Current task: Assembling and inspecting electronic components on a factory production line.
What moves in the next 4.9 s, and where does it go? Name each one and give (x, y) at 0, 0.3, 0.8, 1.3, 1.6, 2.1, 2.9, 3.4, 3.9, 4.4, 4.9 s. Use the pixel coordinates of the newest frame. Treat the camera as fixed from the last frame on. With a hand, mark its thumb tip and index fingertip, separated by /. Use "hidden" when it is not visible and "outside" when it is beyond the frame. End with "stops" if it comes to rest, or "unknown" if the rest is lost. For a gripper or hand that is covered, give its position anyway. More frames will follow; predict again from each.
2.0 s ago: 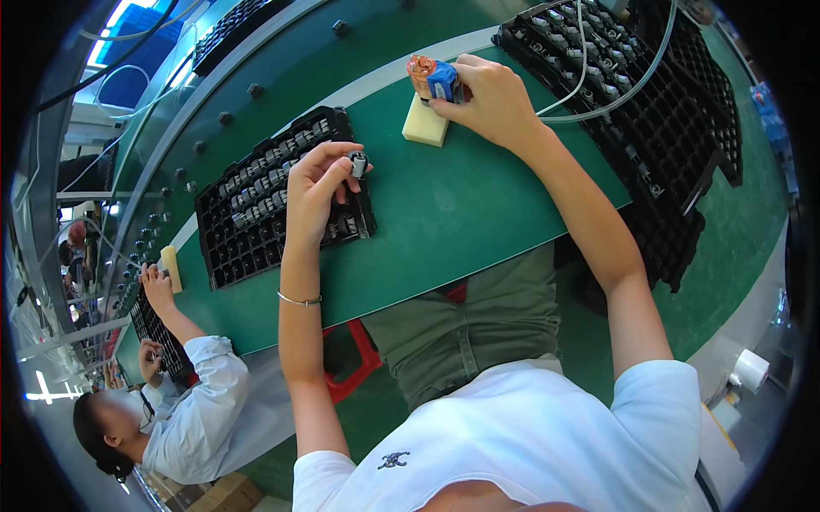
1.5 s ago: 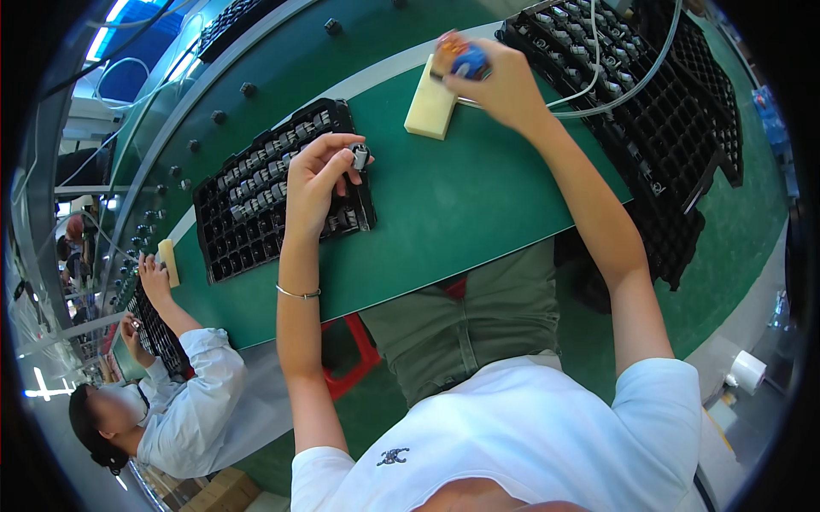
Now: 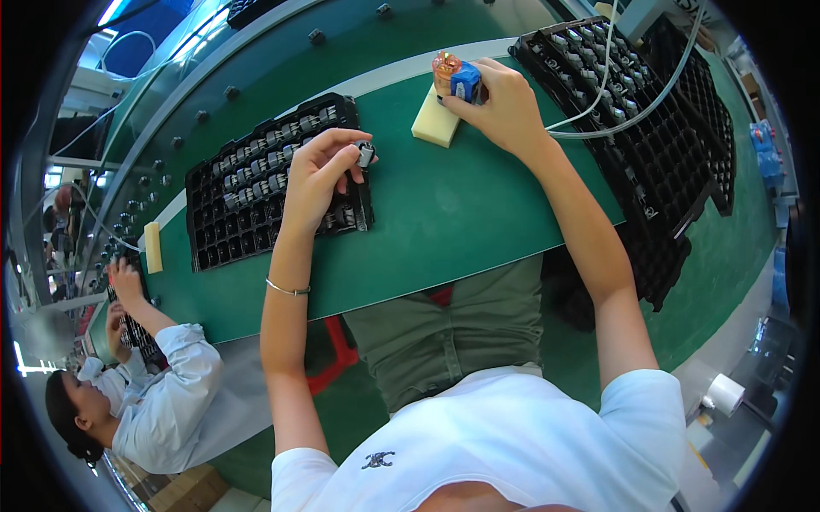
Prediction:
blue and orange handheld tester with cable: (457, 78) (454, 78) (461, 80) (488, 96) (536, 116) (655, 203) (635, 188) (698, 180) (670, 130) (537, 72) (490, 82)
small grey pinned component: (365, 155) (363, 156) (369, 158) (408, 188) (486, 200) (612, 212) (606, 191) (671, 172) (641, 128) (510, 86) hidden
left hand: (356, 148)/(368, 138) (354, 150)/(367, 139) (360, 150)/(372, 141) (401, 181)/(414, 179) (487, 195)/(487, 199) (611, 218)/(604, 205) (604, 210)/(595, 188) (458, 85)/(438, 86) (341, 95)/(321, 103) (259, 150)/(242, 162) (310, 136)/(316, 136)
right hand: (450, 99)/(467, 86) (447, 98)/(463, 85) (454, 100)/(473, 90) (473, 113)/(481, 98) (528, 125)/(541, 125) (657, 183)/(645, 178) (631, 182)/(619, 166) (687, 175)/(705, 158) (663, 129)/(672, 109) (526, 79)/(536, 53) (477, 100)/(486, 72)

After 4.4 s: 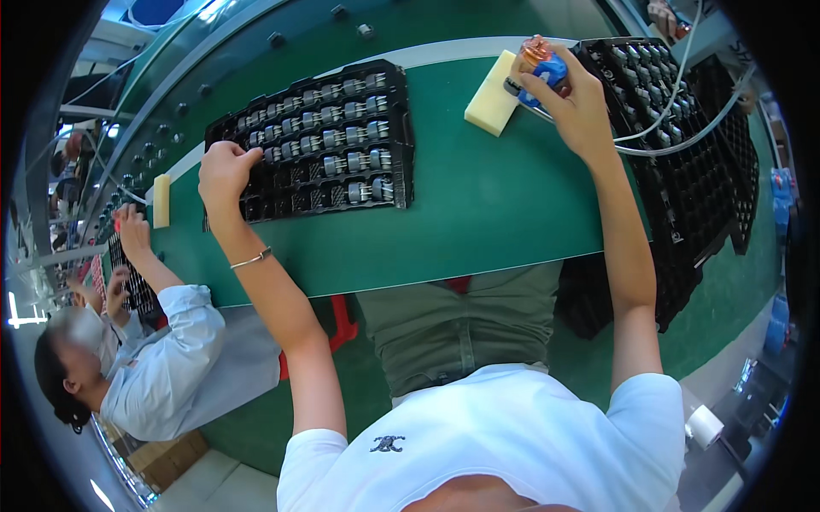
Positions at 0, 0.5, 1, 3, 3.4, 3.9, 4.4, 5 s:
blue and orange handheld tester with cable: (539, 72) (493, 82) (461, 84) (369, 107) (386, 117) (485, 61) (462, 81) (461, 83)
small grey pinned component: (512, 86) hidden hidden (312, 78) stops
small grey pinned component: hidden (326, 137) (364, 170) (347, 135) (364, 141) (460, 76) hidden hidden
left hand: (260, 148)/(243, 161) (311, 135)/(318, 135) (358, 168)/(366, 153) (334, 146)/(332, 149) (357, 156)/(350, 153) (234, 177)/(223, 197) (242, 182)/(233, 197) (256, 153)/(268, 151)
right hand: (528, 78)/(539, 53) (479, 99)/(489, 72) (454, 107)/(464, 86) (346, 115)/(345, 108) (370, 122)/(362, 123) (468, 58)/(469, 44) (452, 103)/(467, 76) (450, 105)/(464, 78)

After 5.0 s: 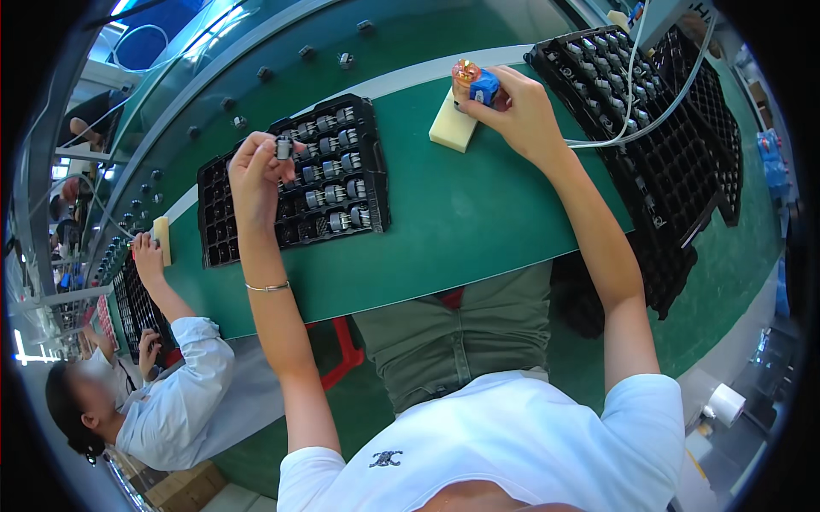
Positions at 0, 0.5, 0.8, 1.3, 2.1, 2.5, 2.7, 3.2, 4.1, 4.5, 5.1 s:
blue and orange handheld tester with cable: (477, 84) (478, 76) (449, 20) (394, 41) (435, 82) (497, 83) (492, 83) (482, 86) (474, 84) (493, 68) (647, 65)
small grey pinned component: (283, 147) (300, 139) (325, 128) (333, 129) (410, 105) (474, 99) hidden hidden hidden hidden hidden
small grey pinned component: hidden hidden hidden hidden hidden hidden hidden (285, 146) (305, 144) (307, 141) (324, 145)
left hand: (267, 138)/(279, 137) (290, 131)/(302, 131) (307, 127)/(314, 122) (327, 138)/(321, 132) (282, 148)/(284, 139) (265, 160)/(252, 173) (256, 158)/(248, 167) (268, 138)/(289, 128) (292, 134)/(315, 131) (295, 129)/(317, 134) (311, 130)/(326, 137)
right hand: (464, 105)/(479, 80) (458, 89)/(471, 67) (429, 32)/(439, 19) (372, 47)/(377, 49) (422, 82)/(414, 73) (477, 91)/(489, 68) (472, 101)/(485, 75) (465, 106)/(479, 77) (460, 110)/(477, 89) (476, 92)/(501, 80) (641, 88)/(649, 66)

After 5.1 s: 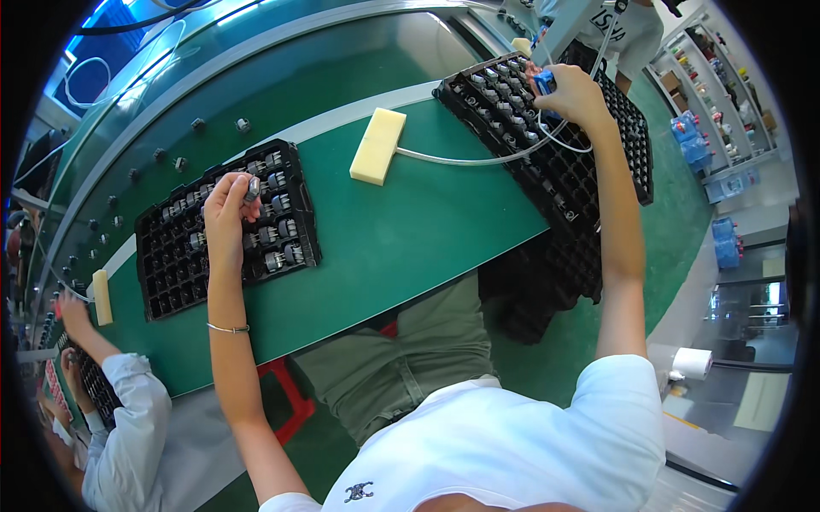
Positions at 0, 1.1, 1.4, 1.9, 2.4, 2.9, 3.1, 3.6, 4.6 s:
blue and orange handheld tester with cable: (542, 81) (330, 145) (326, 163) (333, 158) (352, 134) (397, 121) (389, 123) (388, 121) (325, 63)
small grey pinned component: (252, 189) (301, 187) (302, 187) (305, 185) (326, 153) (379, 141) (346, 156) (258, 205) (273, 180)
left hand: (241, 176)/(254, 182) (298, 193)/(289, 190) (307, 192)/(294, 193) (310, 191)/(296, 190) (270, 188)/(246, 197) (197, 235)/(182, 248) (194, 238)/(182, 249) (245, 200)/(248, 202) (277, 182)/(269, 174)
right hand: (537, 102)/(544, 81) (315, 151)/(313, 139) (315, 151)/(316, 159) (324, 144)/(318, 160) (345, 138)/(341, 123) (387, 139)/(393, 110) (382, 139)/(389, 115) (379, 140)/(386, 116) (319, 69)/(326, 65)

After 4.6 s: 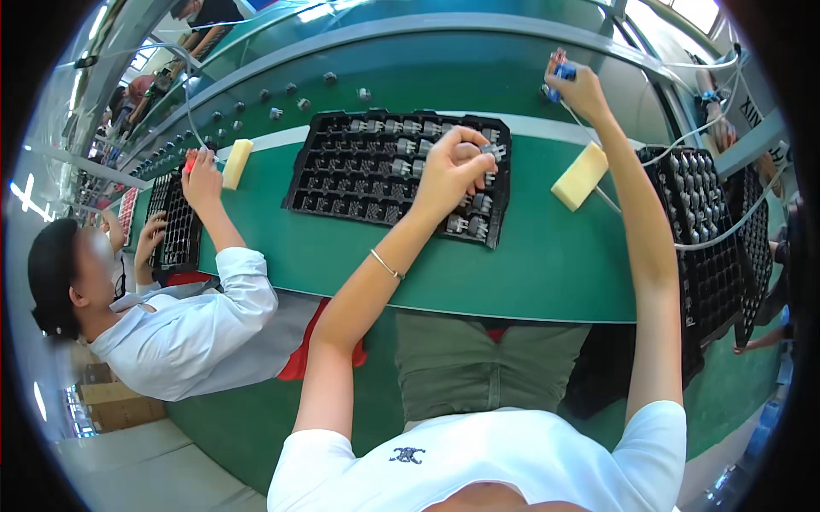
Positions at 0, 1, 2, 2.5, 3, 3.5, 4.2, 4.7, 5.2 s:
blue and orange handheld tester with cable: (559, 74) (580, 150) (605, 162) (605, 160) (589, 103) (557, 71) (539, 164) (545, 163) (546, 176)
small grey pinned component: hidden (546, 155) hidden hidden hidden hidden (516, 81) stops
small grey pinned component: hidden hidden (465, 148) (485, 164) (480, 166) (485, 163) (501, 177) (511, 172) (520, 181)
left hand: (497, 158)/(490, 146) (479, 165)/(459, 155) (456, 138)/(456, 142) (481, 153)/(489, 151) (478, 152)/(481, 160) (483, 159)/(483, 152) (499, 183)/(491, 173) (507, 171)/(500, 169) (523, 187)/(511, 179)
right hand: (553, 77)/(558, 76) (577, 151)/(564, 141) (591, 172)/(604, 157) (591, 173)/(603, 157) (575, 109)/(582, 108) (549, 82)/(562, 78) (523, 161)/(521, 159) (531, 158)/(526, 165) (540, 166)/(525, 165)

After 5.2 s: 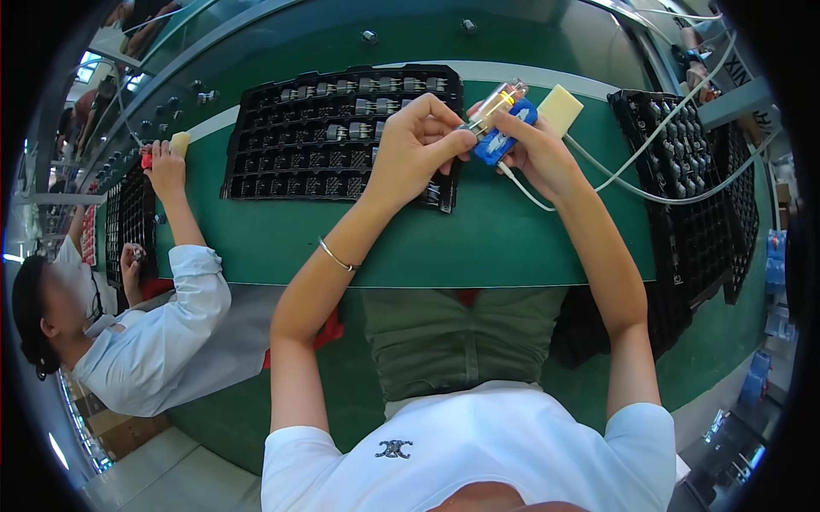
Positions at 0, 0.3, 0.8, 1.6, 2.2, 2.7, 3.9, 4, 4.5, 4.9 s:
blue and orange handheld tester with cable: (502, 123) (504, 119) (555, 101) (571, 103) (571, 97) (548, 32) (524, 37) (526, 83) (508, 121) (510, 129)
small grey pinned component: (470, 131) (470, 127) (517, 108) hidden hidden hidden hidden (474, 29) stops
small grey pinned component: hidden hidden hidden (353, 110) (453, 139) (452, 125) (458, 105) (459, 110) (469, 139) (472, 142)
left hand: (474, 138)/(459, 130) (473, 133)/(456, 128) (416, 109)/(384, 114) (351, 112)/(341, 112) (449, 134)/(449, 132) (446, 123)/(444, 123) (461, 110)/(452, 100) (462, 120)/(449, 109) (471, 152)/(461, 138) (474, 152)/(461, 139)
right hand: (493, 112)/(477, 112) (497, 105)/(477, 111) (556, 113)/(553, 93) (554, 115)/(571, 95) (553, 110)/(569, 91) (527, 39)/(535, 34) (511, 27)/(504, 25) (515, 71)/(503, 63) (505, 112)/(492, 100) (504, 119)/(488, 112)

